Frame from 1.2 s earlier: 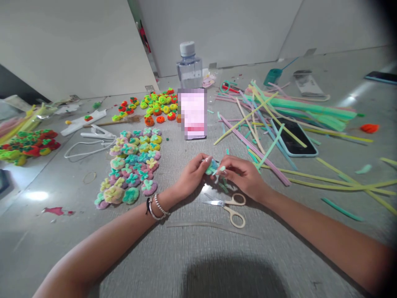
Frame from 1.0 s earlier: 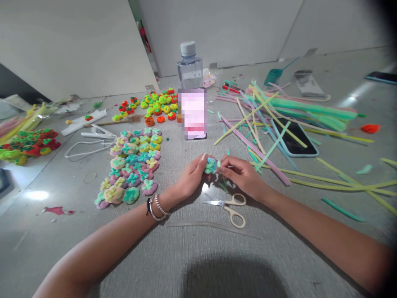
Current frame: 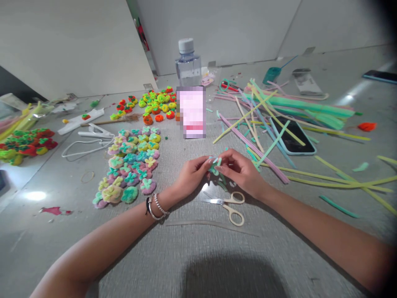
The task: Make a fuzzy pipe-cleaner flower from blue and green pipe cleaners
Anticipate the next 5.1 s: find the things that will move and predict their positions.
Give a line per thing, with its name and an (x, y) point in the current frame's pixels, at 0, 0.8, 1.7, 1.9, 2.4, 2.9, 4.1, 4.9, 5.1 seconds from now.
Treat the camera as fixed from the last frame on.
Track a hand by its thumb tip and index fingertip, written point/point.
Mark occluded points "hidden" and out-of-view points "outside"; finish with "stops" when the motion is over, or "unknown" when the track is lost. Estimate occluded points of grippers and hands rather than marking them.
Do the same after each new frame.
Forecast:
left hand: (214, 160)/(215, 171) (215, 162)/(218, 173) (215, 162)/(216, 178) (216, 163)/(219, 179) (218, 165)/(217, 163) (211, 160)/(218, 162) (212, 163)/(217, 155) (213, 162)/(216, 160) (213, 161)/(216, 162)
right hand: (217, 168)/(219, 164) (219, 165)/(224, 165) (217, 165)/(220, 164) (218, 164)/(221, 164) (221, 160)/(220, 153) (218, 166)/(216, 164) (220, 161)/(221, 174) (216, 166)/(224, 174) (218, 166)/(223, 174)

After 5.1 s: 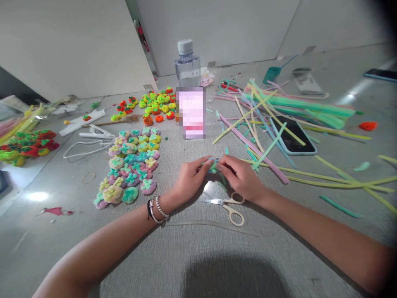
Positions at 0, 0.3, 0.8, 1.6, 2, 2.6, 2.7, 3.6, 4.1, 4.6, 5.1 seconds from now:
left hand: (213, 162)/(216, 162) (214, 160)/(213, 177) (209, 161)/(214, 155) (212, 166)/(220, 158) (210, 164)/(216, 158) (213, 162)/(216, 168) (212, 160)/(216, 165) (212, 159)/(218, 161) (216, 163)/(221, 165) (211, 160)/(214, 158) (213, 168)/(220, 159)
right hand: (218, 166)/(223, 174) (221, 169)/(219, 175) (219, 161)/(217, 177) (215, 165)/(221, 176) (214, 166)/(222, 174) (219, 167)/(220, 172) (219, 163)/(224, 171) (217, 164)/(221, 171) (221, 167)/(220, 174) (222, 157)/(226, 173) (218, 164)/(224, 180)

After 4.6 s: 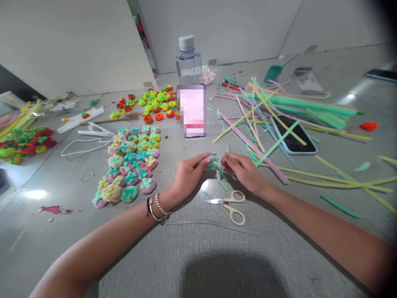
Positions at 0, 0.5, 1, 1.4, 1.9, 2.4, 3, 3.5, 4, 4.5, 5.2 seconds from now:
left hand: (212, 159)/(215, 157) (214, 168)/(221, 158) (212, 163)/(216, 158) (213, 161)/(218, 164) (219, 165)/(221, 158) (221, 170)/(217, 167) (210, 155)/(213, 177) (214, 156)/(210, 179) (212, 156)/(213, 169) (217, 159)/(215, 158) (215, 162)/(208, 157)
right hand: (223, 156)/(227, 172) (219, 164)/(225, 179) (217, 164)/(222, 172) (221, 166)/(221, 170) (222, 165)/(223, 166) (223, 166)/(213, 156) (219, 169)/(214, 155) (220, 170)/(211, 159) (218, 169)/(217, 156) (220, 165)/(223, 157) (223, 164)/(221, 158)

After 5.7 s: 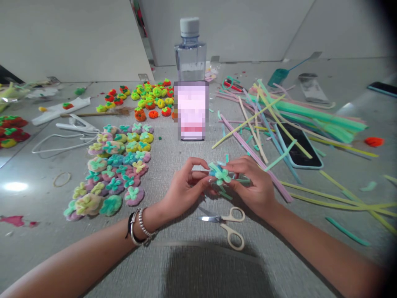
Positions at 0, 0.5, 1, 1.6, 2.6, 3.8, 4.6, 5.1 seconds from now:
blue and green pipe-cleaner flower: (220, 175) (220, 178) (220, 179) (221, 172) (216, 176) (212, 175) (212, 173) (207, 168)
left hand: (214, 178)/(206, 172) (213, 178)/(207, 173) (213, 178)/(209, 175) (214, 181)/(216, 163) (215, 174)/(219, 169) (215, 173)/(218, 168) (216, 179)/(217, 162) (212, 170)/(211, 162)
right hand: (224, 179)/(222, 173) (225, 181)/(221, 175) (226, 181)/(220, 173) (227, 181)/(223, 167) (221, 177)/(212, 164) (225, 188)/(207, 186) (226, 173)/(222, 170) (219, 182)/(209, 175)

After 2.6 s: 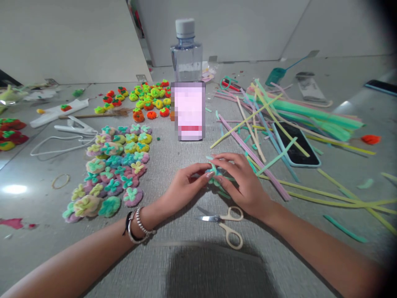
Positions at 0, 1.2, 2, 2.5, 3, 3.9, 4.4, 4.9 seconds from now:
blue and green pipe-cleaner flower: (213, 175) (210, 175) (210, 173) (205, 168) (209, 173) (210, 175) stops
left hand: (213, 174)/(217, 168) (213, 172)/(215, 168) (214, 179)/(215, 162) (209, 170)/(209, 162) (213, 174)/(215, 166) (215, 175)/(218, 169) (212, 174)/(223, 171) (219, 184)/(226, 174)
right hand: (219, 177)/(210, 163) (223, 187)/(205, 186) (224, 173)/(220, 170) (217, 182)/(206, 175) (220, 176)/(216, 176) (218, 179)/(214, 175) (217, 178)/(211, 172) (220, 177)/(210, 171)

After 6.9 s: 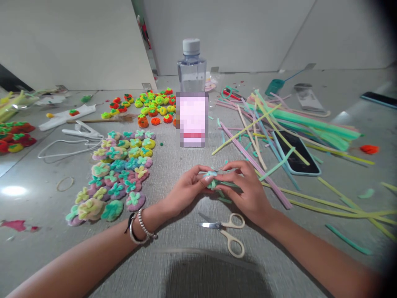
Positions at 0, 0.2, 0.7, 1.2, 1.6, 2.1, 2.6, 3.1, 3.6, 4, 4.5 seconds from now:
blue and green pipe-cleaner flower: (212, 180) (210, 179) (212, 182) (214, 182) (217, 182) (217, 185) (216, 185) (217, 186) (215, 184) (216, 185) (215, 176)
left hand: (215, 176)/(216, 173) (214, 174)/(212, 176) (216, 176)/(218, 172) (216, 179)/(223, 172) (218, 182)/(226, 170) (216, 182)/(225, 177) (217, 181)/(226, 178) (219, 181)/(227, 178) (215, 179)/(223, 174) (217, 181)/(224, 178) (220, 183)/(222, 171)
right hand: (219, 184)/(215, 180) (217, 184)/(216, 180) (217, 185)/(216, 178) (219, 186)/(217, 179) (227, 182)/(222, 178) (226, 185)/(224, 186) (221, 184)/(220, 179) (221, 185)/(221, 181) (222, 184)/(218, 178) (223, 183)/(218, 182) (223, 180)/(221, 179)

